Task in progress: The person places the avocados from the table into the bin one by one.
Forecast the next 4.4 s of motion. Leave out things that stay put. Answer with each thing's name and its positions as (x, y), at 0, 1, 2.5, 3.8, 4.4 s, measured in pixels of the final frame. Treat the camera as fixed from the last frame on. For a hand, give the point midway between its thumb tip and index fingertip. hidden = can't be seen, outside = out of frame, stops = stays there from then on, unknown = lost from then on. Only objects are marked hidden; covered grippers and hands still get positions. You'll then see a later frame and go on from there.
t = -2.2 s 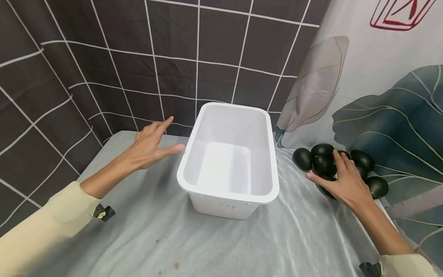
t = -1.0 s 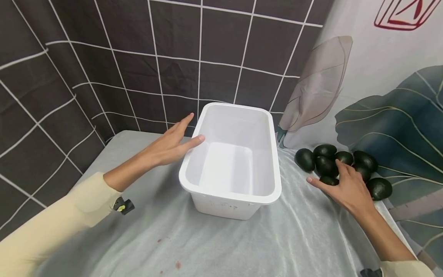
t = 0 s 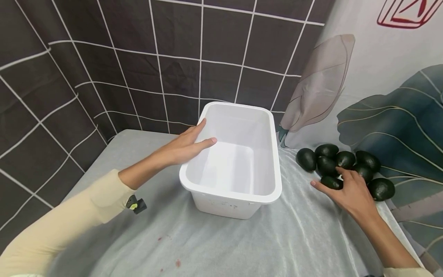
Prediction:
dark green avocado: (332, 183) (333, 184) (335, 185) (326, 179) (322, 175)
right hand: (333, 175) (339, 181) (341, 185) (330, 180) (325, 176)

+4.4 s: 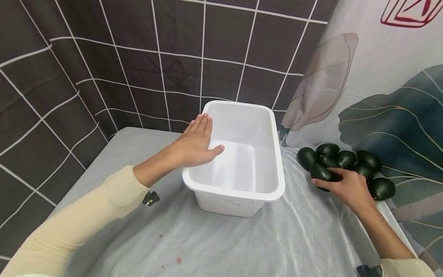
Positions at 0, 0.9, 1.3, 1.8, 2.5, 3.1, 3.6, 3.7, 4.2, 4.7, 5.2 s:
dark green avocado: (323, 174) (319, 167) (317, 161) (314, 159) (311, 155) (310, 150) (305, 144) (304, 143) (300, 137) (300, 132) (296, 125)
right hand: (326, 175) (324, 168) (321, 165) (317, 162) (313, 159) (309, 154) (305, 148) (304, 147) (300, 141) (299, 136) (296, 132)

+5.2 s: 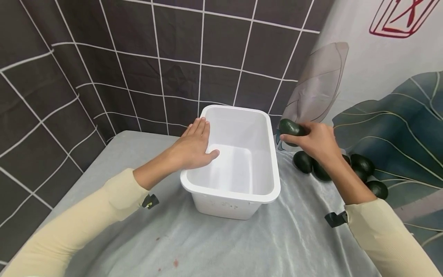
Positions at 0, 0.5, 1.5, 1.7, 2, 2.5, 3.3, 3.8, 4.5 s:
dark green avocado: (291, 129) (288, 123) (278, 114) (275, 113) (269, 113) (261, 113) (254, 115) (212, 171) (212, 171)
right hand: (291, 136) (286, 127) (276, 119) (274, 117) (268, 117) (261, 117) (255, 118) (255, 116) (262, 118)

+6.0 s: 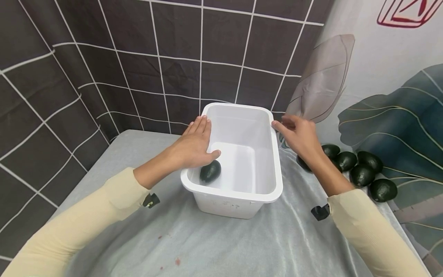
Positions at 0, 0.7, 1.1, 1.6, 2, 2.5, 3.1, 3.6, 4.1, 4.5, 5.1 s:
right hand: (281, 119) (287, 125) (290, 132) (293, 138) (295, 143) (299, 146) (305, 148) (311, 149) stops

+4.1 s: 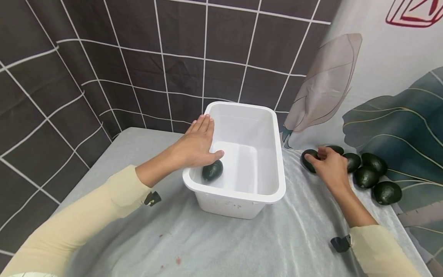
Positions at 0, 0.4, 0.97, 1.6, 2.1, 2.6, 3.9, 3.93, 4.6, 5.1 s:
dark green avocado: (310, 160) (307, 159) (307, 159) (306, 157) (307, 157) (305, 153) (309, 143) (309, 142) (306, 135) (302, 126)
right hand: (317, 151) (312, 150) (315, 151) (310, 159) (312, 159) (308, 152) (314, 140) (314, 140) (309, 133) (307, 123)

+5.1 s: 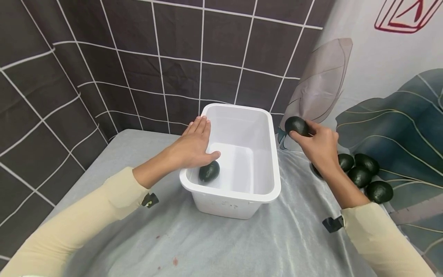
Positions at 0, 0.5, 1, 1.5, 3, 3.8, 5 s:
dark green avocado: (296, 127) (291, 120) (281, 114) (269, 115) (219, 150) stops
right hand: (301, 124) (296, 117) (286, 112) (274, 113) (281, 123) (293, 130) (314, 142)

